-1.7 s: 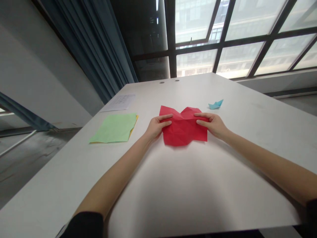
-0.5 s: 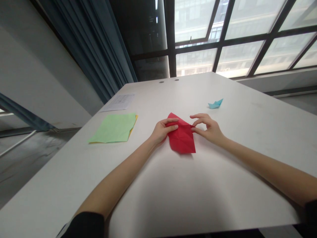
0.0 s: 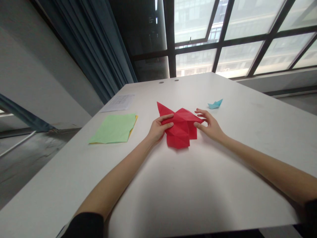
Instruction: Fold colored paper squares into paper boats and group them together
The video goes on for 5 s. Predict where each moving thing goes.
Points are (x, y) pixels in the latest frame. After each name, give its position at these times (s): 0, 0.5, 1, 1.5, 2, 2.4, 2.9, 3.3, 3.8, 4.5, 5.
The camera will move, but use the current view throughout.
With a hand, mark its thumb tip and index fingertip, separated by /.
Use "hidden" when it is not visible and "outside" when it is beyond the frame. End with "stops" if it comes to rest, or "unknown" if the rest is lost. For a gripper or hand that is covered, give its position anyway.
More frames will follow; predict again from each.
red paper square: (180, 127) (179, 127) (185, 130) (185, 133) (181, 136) (181, 136) (183, 129) (184, 131) (183, 126) (182, 117) (183, 118)
left hand: (174, 124)/(172, 115) (173, 124)/(171, 116) (175, 124)/(175, 119) (177, 127)/(176, 120) (176, 128)/(175, 121) (176, 128)/(175, 122) (174, 123)/(173, 117) (182, 129)/(183, 126) (177, 127)/(179, 125) (177, 128)/(181, 126) (178, 130)/(183, 128)
right hand: (195, 124)/(195, 113) (195, 125)/(194, 113) (197, 122)/(194, 117) (193, 126)/(190, 120) (192, 129)/(193, 127) (193, 131)/(194, 130) (196, 127)/(195, 126) (193, 130)/(191, 129) (195, 118)/(196, 117) (195, 123)/(194, 114) (195, 121)/(194, 115)

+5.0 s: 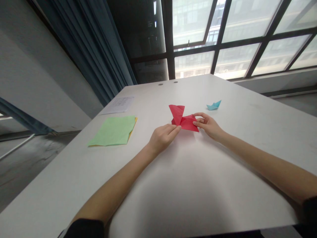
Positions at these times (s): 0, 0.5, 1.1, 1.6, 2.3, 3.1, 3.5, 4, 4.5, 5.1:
red paper square: (182, 120) (182, 121) (185, 121) (184, 124) (186, 131) (184, 132) (183, 132) (176, 134) (176, 131) (187, 135)
left hand: (177, 132)/(182, 130) (177, 132)/(182, 130) (179, 134)/(184, 131) (180, 133)/(180, 126) (183, 135)/(176, 133) (174, 126)/(177, 126) (172, 126)/(175, 126) (170, 124)/(168, 124) (169, 123)/(167, 122) (174, 124)/(177, 127)
right hand: (194, 123)/(193, 117) (188, 135)/(185, 125) (190, 133)/(188, 128) (191, 133)/(189, 129) (192, 130)/(191, 125) (194, 127)/(194, 126) (195, 122)/(194, 122) (198, 118)/(195, 117) (193, 123)/(190, 120) (200, 123)/(197, 123)

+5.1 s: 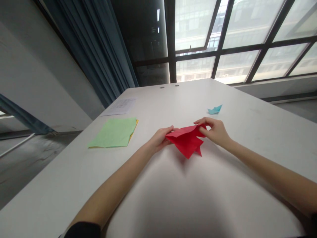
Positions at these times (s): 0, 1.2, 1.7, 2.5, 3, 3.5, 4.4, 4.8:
red paper square: (188, 139) (183, 127) (182, 133) (184, 134) (183, 134) (184, 135) (185, 135) (182, 129)
left hand: (176, 127)/(178, 131) (168, 124)/(165, 120) (161, 124)/(165, 122) (173, 127)/(171, 121) (173, 126)/(172, 122) (174, 130)/(174, 130) (176, 130)/(176, 132) (172, 126)/(172, 128)
right hand: (201, 128)/(199, 127) (201, 123)/(203, 117) (200, 123)/(196, 120) (197, 126)/(195, 123) (198, 123)/(197, 122) (198, 124)/(196, 124) (192, 133)/(193, 127) (192, 130)/(197, 118)

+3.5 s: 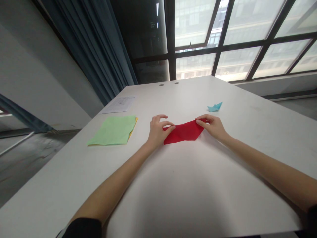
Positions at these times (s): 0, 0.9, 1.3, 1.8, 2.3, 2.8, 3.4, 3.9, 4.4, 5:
red paper square: (184, 132) (185, 131) (181, 126) (180, 131) (182, 130) (187, 126) (187, 128) (183, 126) (181, 130) (181, 130)
right hand: (198, 121)/(196, 121) (192, 130)/(193, 124) (192, 127)/(197, 114) (191, 126)/(193, 122) (194, 124)/(194, 119) (196, 122)/(195, 118) (205, 120)/(200, 117) (199, 123)/(197, 118) (197, 124)/(195, 119) (196, 125)/(194, 122)

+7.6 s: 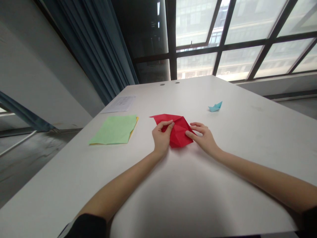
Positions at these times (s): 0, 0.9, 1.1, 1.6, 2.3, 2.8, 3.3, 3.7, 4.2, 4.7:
red paper square: (178, 130) (183, 123) (186, 122) (183, 127) (189, 131) (190, 130) (187, 128) (185, 125) stops
left hand: (173, 123)/(173, 122) (170, 122)/(167, 114) (170, 123)/(167, 118) (162, 121)/(160, 118) (181, 133)/(180, 126) (181, 134)/(185, 129) (183, 136)/(183, 129) (183, 138)/(186, 134) (183, 139)/(187, 133) (183, 136)/(185, 134)
right hand: (186, 132)/(186, 129) (194, 125)/(193, 124) (196, 126)/(196, 125) (195, 125)/(194, 125) (198, 129)/(195, 128) (195, 131)/(192, 128) (197, 130)/(193, 128) (193, 135)/(187, 128) (193, 136)/(187, 130) (193, 137)/(188, 134)

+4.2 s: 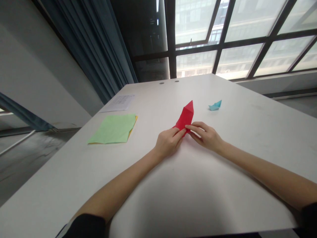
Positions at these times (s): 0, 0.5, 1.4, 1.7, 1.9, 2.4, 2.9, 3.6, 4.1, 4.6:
red paper square: (185, 120) (186, 122) (182, 123) (184, 121) (185, 120) (182, 121) (185, 120) (190, 122) (183, 126) (183, 131)
left hand: (182, 136)/(186, 131) (182, 134)/(184, 132) (177, 128)/(172, 129) (181, 130)/(175, 127) (187, 138)/(186, 133) (182, 133)/(185, 133) (182, 135)/(187, 131) (178, 133)/(183, 132) (174, 132)/(174, 129) (173, 137)/(178, 138)
right hand: (192, 134)/(186, 127) (192, 134)/(187, 132) (194, 133)/(191, 133) (195, 132)/(190, 133) (194, 133)/(189, 132) (192, 133)/(189, 131) (192, 133)/(188, 133) (199, 121)/(202, 111) (193, 129)/(193, 122) (193, 131)/(191, 126)

